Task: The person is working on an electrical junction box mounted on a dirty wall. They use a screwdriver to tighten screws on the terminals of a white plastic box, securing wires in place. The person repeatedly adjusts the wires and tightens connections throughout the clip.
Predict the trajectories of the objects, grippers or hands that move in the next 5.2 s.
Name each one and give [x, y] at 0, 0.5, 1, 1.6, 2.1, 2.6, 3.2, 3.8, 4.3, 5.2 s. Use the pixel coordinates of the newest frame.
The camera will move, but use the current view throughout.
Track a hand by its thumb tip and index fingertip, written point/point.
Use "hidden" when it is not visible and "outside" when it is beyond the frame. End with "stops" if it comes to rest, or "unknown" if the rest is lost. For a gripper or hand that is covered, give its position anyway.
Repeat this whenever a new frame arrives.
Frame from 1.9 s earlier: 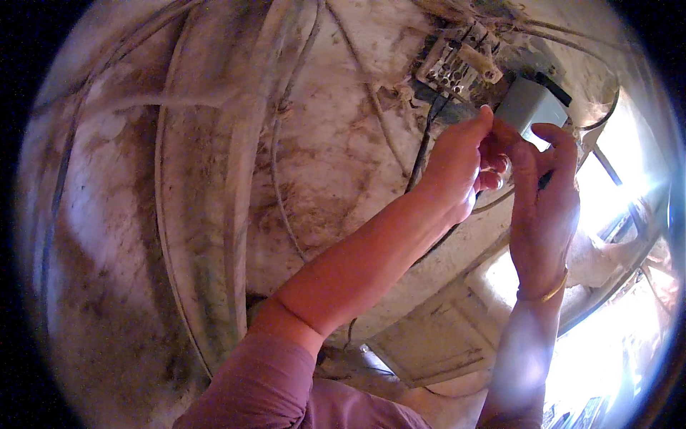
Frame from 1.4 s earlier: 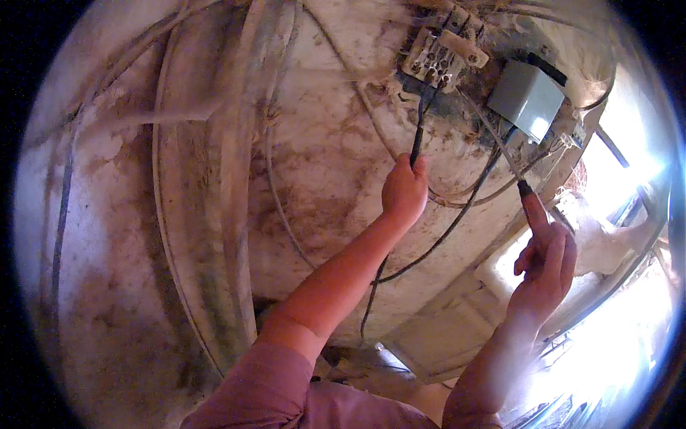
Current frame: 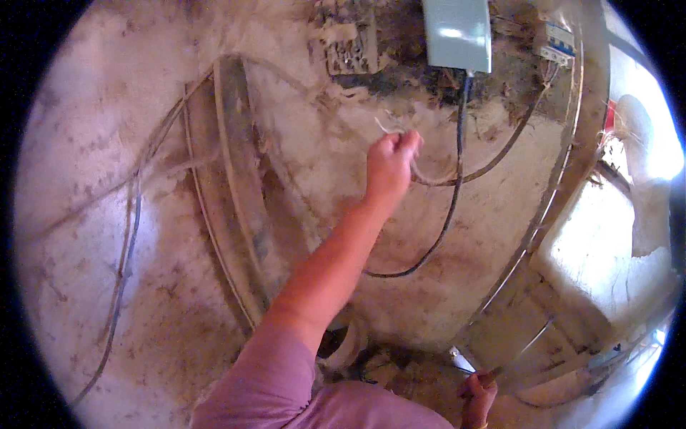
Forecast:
orange-handled screwdriver: [506, 365] [548, 281] [510, 194] [513, 179] [499, 179] [485, 187] [596, 261] [531, 219] [526, 212] [495, 203]
beige cable with stripped wire ends: [420, 176] [438, 208] [437, 169] [440, 181] [437, 182] [427, 186] [403, 182] [423, 212] [451, 196] [453, 171]
left hand: [411, 135]/[415, 146] [404, 158]/[421, 166] [434, 165]/[435, 178] [460, 206]/[452, 201] [452, 208]/[445, 208] [446, 210]/[442, 206] [434, 199]/[433, 191] [482, 232]/[486, 223] [484, 210]/[477, 211] [446, 186]/[443, 191]
right hand: [476, 373]/[477, 374] [511, 294]/[518, 298] [500, 203]/[512, 202] [498, 207]/[503, 190] [497, 194]/[496, 186] [481, 203]/[494, 221] [599, 232]/[587, 234] [514, 223]/[509, 249] [520, 218]/[518, 235] [470, 212]/[470, 204]

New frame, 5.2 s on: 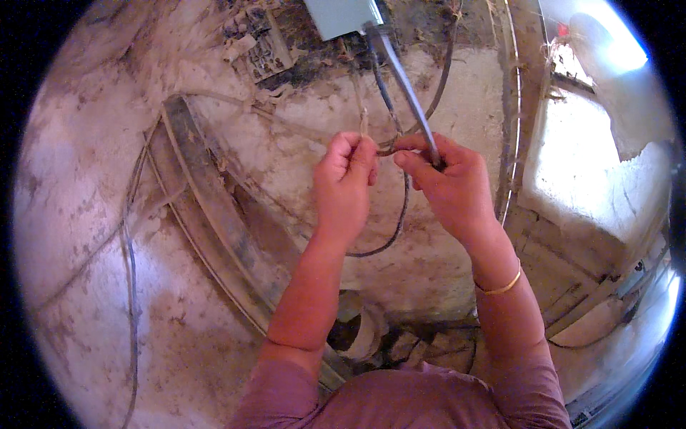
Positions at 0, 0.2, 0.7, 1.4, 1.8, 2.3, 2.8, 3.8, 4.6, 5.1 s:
orange-handled screwdriver: [430, 143] [409, 127] [371, 99] [349, 126] [405, 227] [436, 270] [438, 277] [437, 289] [415, 311] [437, 269]
beige cable with stripped wire ends: [363, 123] [345, 134] [339, 174] [325, 159] [338, 140] [341, 140] [344, 139] [343, 137] [346, 133] [343, 131]
left hand: [372, 141]/[373, 148] [365, 153]/[364, 154] [310, 130]/[316, 131] [287, 105]/[286, 108] [297, 85]/[298, 87] [299, 80]/[299, 82] [300, 78]/[300, 80] [298, 75]/[299, 78] [300, 72]/[301, 75] [298, 71]/[300, 72]
right hand: [404, 159]/[404, 151] [384, 145]/[392, 146] [346, 121]/[351, 119] [341, 94]/[344, 101] [376, 246]/[380, 248] [408, 283]/[411, 285] [411, 289]/[415, 292] [414, 303]/[416, 305] [404, 345]/[411, 321] [442, 293]/[449, 253]

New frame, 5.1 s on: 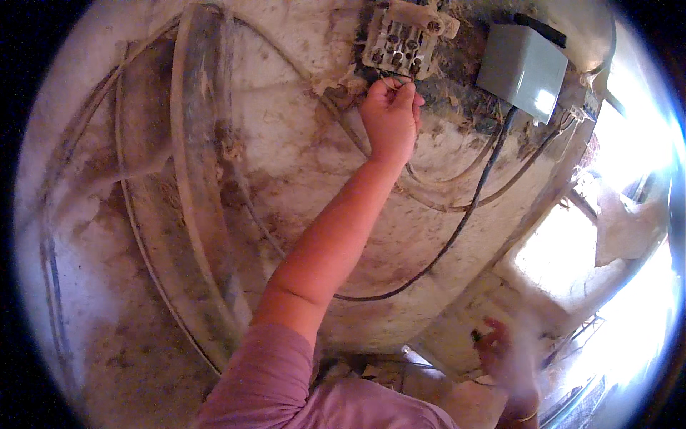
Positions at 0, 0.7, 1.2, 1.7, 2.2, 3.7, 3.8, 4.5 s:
orange-handled screwdriver: [477, 336] [524, 141] [495, 129] [498, 129] [496, 130] [487, 106] [492, 106] [479, 101]
right hand: [483, 356]/[488, 323] [549, 195]/[551, 156] [537, 172]/[517, 139] [536, 178]/[518, 138] [528, 172]/[519, 140] [556, 143]/[547, 108] [556, 145]/[549, 114] [552, 163]/[534, 119]

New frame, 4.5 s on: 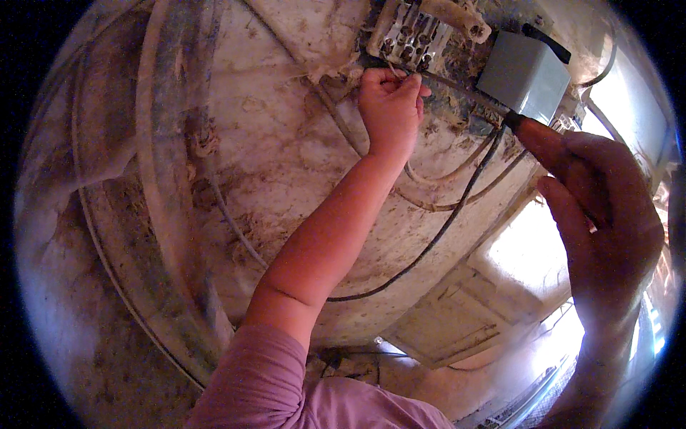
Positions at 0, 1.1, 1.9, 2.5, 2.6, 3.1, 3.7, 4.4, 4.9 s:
orange-handled screwdriver: [510, 118] [515, 125] [515, 124] [508, 129] [513, 121] [519, 109] [520, 107] [528, 116] [522, 114]
right hand: [570, 186]/[564, 147] [567, 185]/[569, 176] [564, 182]/[571, 178] [555, 188]/[552, 169] [555, 166]/[558, 151] [586, 174]/[581, 129] [585, 173]/[582, 121] [564, 146]/[571, 138] [574, 174]/[568, 132]

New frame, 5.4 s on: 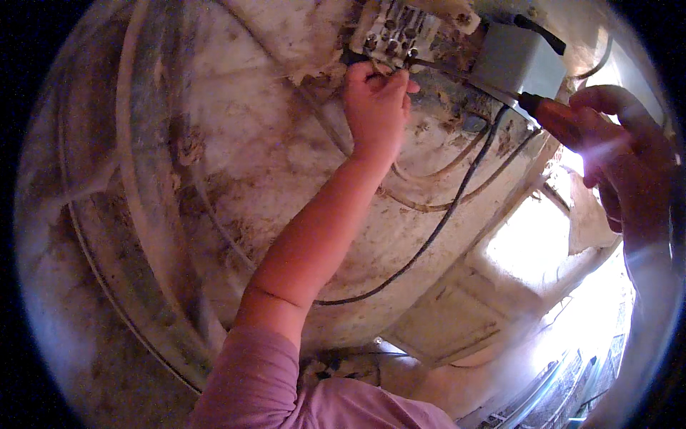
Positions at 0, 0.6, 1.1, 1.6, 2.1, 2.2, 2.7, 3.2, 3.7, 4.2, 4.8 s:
orange-handled screwdriver: [524, 101] [530, 132] [521, 117] [537, 123] [523, 126] [517, 134] [544, 151] [485, 246] [465, 263] [457, 270] [465, 268]
left hand: [411, 75]/[397, 75] [414, 74]/[399, 73] [409, 74]/[394, 75] [421, 74]/[403, 71] [410, 73]/[394, 72] [409, 72]/[395, 72] [404, 63]/[404, 68] [392, 65]/[392, 70] [391, 69]/[392, 72] [396, 66]/[396, 69] [387, 67]/[387, 71]
right hand: [574, 165]/[572, 122] [562, 169]/[569, 157] [580, 189]/[573, 133] [573, 158]/[575, 144] [574, 182]/[557, 143] [569, 191]/[549, 151] [563, 192]/[566, 157] [492, 272]/[495, 258] [475, 287]/[477, 271] [469, 291]/[472, 276] [475, 293]/[479, 276]

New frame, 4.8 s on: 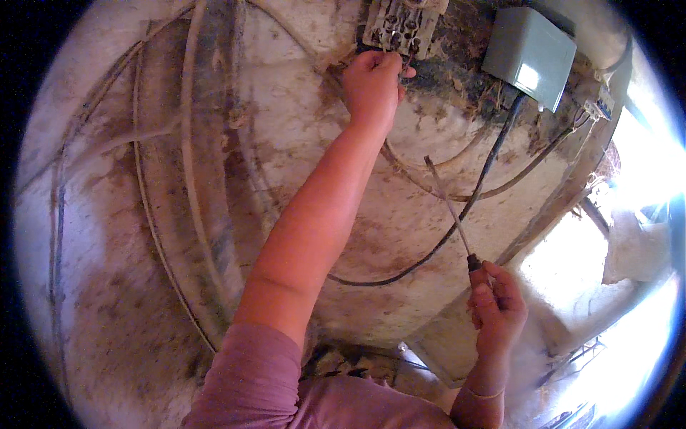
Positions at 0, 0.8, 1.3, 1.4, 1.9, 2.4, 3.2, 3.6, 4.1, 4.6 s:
orange-handled screwdriver: [472, 257] [485, 244] [494, 121] [483, 104] [475, 98] [478, 107] [452, 52] [432, 21] [443, 23] [433, 28]
left hand: [396, 58]/[399, 62] [404, 59]/[408, 65] [403, 57]/[406, 65] [406, 58]/[408, 66] [408, 57]/[411, 67] [407, 59]/[410, 69] [408, 59]/[412, 69] [413, 59]/[416, 67] [409, 60]/[414, 68] [406, 60]/[411, 68]
right hand: [478, 287]/[486, 270] [492, 278]/[502, 259] [520, 180]/[526, 146] [513, 157]/[518, 122] [501, 124]/[515, 115] [503, 125]/[522, 126] [473, 45]/[499, 55] [456, 12]/[486, 28] outside/[490, 15] [480, 35]/outside

